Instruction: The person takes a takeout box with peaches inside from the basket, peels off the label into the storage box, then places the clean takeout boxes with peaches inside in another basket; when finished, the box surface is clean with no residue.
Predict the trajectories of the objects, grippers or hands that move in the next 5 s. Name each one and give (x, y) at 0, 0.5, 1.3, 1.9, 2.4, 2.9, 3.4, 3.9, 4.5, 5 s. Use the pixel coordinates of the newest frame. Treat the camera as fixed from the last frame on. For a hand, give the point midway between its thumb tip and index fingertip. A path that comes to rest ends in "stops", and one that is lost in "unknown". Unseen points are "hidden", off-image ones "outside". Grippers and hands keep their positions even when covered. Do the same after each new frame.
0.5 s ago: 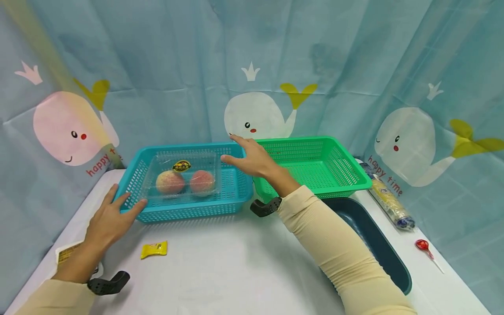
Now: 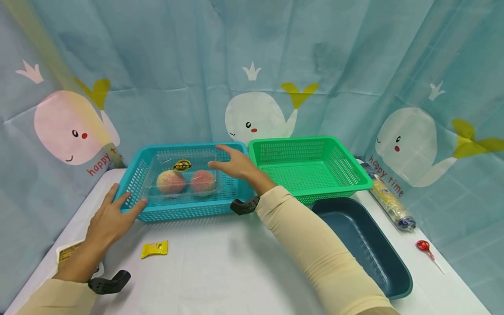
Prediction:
clear plastic takeout box with two peaches: (184, 177) (184, 177) (179, 175) (181, 169) (189, 158) (206, 163) (232, 187) (249, 216) (248, 244) (250, 249)
black and gold sticker label: (183, 164) (183, 164) (177, 163) (181, 155) (191, 143) (210, 146) (235, 171) (251, 200) (250, 229) (250, 234)
right hand: (207, 155) (202, 161) (196, 167) (203, 158) (220, 149) (245, 154) (274, 182) (292, 211) (288, 237) (286, 242)

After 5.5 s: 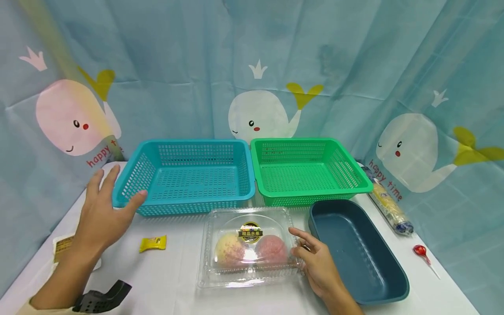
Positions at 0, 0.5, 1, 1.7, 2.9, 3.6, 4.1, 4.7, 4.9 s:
left hand: (121, 180) (150, 197) (178, 212) (206, 225) (215, 234) stops
right hand: (285, 241) (286, 242) (286, 242) (286, 242) (292, 211) (250, 207) (244, 220) (243, 228) (244, 227)

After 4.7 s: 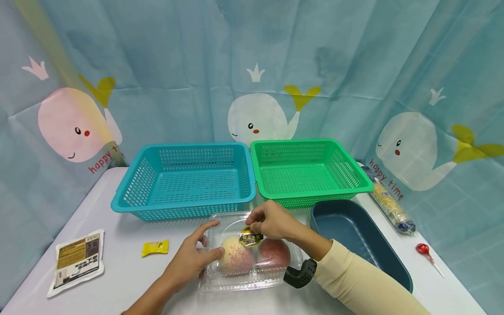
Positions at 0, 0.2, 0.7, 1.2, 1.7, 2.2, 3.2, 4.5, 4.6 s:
black and gold sticker label: (251, 236) (251, 236) (261, 225) (304, 219) (336, 229) (339, 243) stops
right hand: (245, 230) (245, 230) (253, 218) (294, 212) (328, 222) (331, 236) (333, 218) (356, 174) (354, 175)

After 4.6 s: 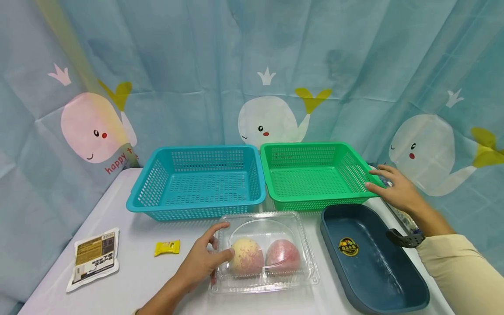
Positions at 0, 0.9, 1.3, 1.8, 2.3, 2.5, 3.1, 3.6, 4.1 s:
clear plastic takeout box with two peaches: (263, 252) (259, 255) (264, 232) (283, 185) (307, 163) (311, 163) (312, 173) (318, 176) (328, 177)
left hand: (226, 240) (215, 248) (211, 224) (234, 177) (268, 150) (278, 150) (291, 161) (295, 165) (304, 171)

